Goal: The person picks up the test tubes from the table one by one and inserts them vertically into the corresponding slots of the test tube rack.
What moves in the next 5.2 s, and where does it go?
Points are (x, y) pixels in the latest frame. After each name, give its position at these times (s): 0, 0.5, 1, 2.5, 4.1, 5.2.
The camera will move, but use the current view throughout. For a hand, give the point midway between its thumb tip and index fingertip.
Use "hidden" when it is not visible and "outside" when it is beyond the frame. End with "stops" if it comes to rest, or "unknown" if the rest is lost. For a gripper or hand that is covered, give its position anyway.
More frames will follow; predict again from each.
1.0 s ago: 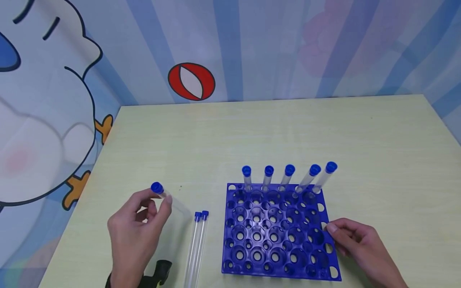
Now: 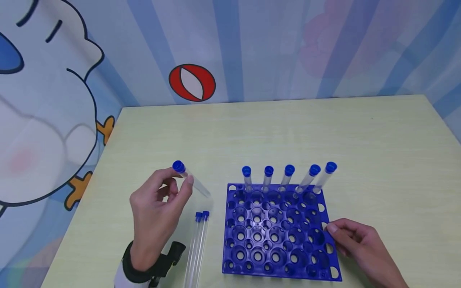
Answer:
clear test tube with blue cap: (194, 182) (205, 177) (217, 171) (229, 179) stops
left hand: (191, 174) (202, 169) (214, 164) (227, 175) (215, 187) (195, 225)

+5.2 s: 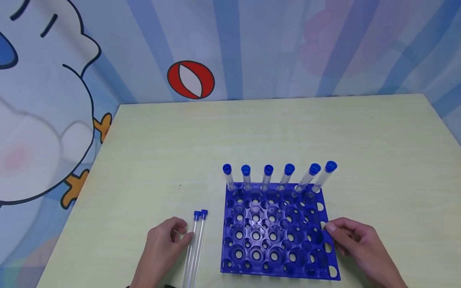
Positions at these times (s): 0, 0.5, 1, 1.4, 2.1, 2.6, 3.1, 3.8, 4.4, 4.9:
clear test tube with blue cap: (191, 250) (185, 251) (184, 250) (186, 247) (181, 232) (175, 219) (181, 216) (227, 208) (275, 199) (310, 198)
left hand: (193, 224) (191, 227) (191, 227) (191, 224) (181, 216) (179, 211) (186, 210) (228, 201) (273, 196) (309, 193)

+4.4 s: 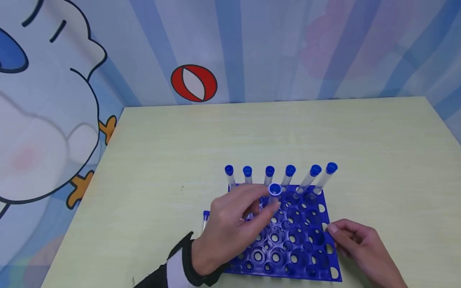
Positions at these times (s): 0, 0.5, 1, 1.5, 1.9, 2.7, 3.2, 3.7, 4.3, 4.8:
clear test tube with blue cap: (274, 201) (309, 200) (331, 196) (332, 199) (331, 202) stops
left hand: (273, 198) (309, 195) (333, 190) (334, 192) (333, 195) (327, 198) (326, 198) (321, 204) (306, 215) (211, 204)

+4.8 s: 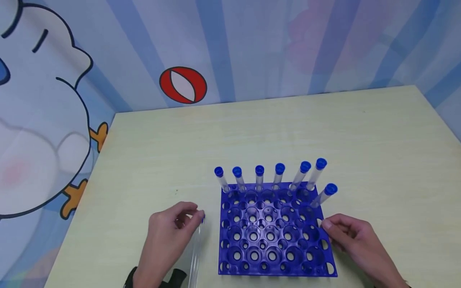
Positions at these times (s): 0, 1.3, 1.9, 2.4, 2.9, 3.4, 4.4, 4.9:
clear test tube with blue cap: (196, 251) (193, 254) (177, 232) (174, 226) (179, 220) (192, 208) (264, 198) (288, 194)
left hand: (205, 206) (201, 233) (183, 216) (180, 217) (185, 210) (201, 201) (264, 194) (286, 191)

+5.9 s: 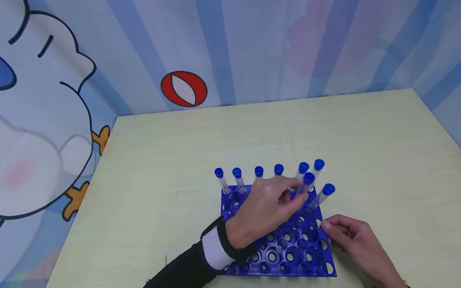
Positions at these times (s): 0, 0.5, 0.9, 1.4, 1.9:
clear test tube with blue cap: (300, 192) (300, 198) (297, 201) (297, 201) hidden
left hand: (299, 188) (298, 195) (295, 198) (296, 198) unknown

